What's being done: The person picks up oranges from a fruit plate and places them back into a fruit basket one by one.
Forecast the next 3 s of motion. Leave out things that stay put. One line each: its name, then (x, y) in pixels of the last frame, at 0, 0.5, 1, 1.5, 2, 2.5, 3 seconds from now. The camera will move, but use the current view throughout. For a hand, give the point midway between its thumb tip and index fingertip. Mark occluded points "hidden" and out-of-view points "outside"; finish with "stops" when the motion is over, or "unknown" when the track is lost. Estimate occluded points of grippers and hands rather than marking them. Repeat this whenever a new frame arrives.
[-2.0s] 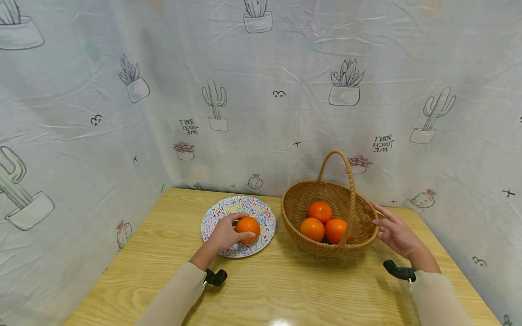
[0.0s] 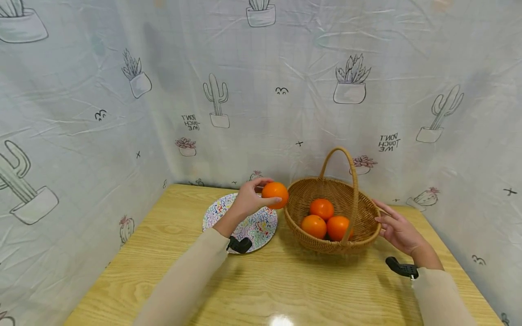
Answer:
orange: (275, 196) (298, 188) (320, 186) (326, 187) (334, 191) (343, 212) (343, 212)
left hand: (275, 191) (298, 183) (322, 181) (327, 183) (333, 184) (328, 184) (305, 177)

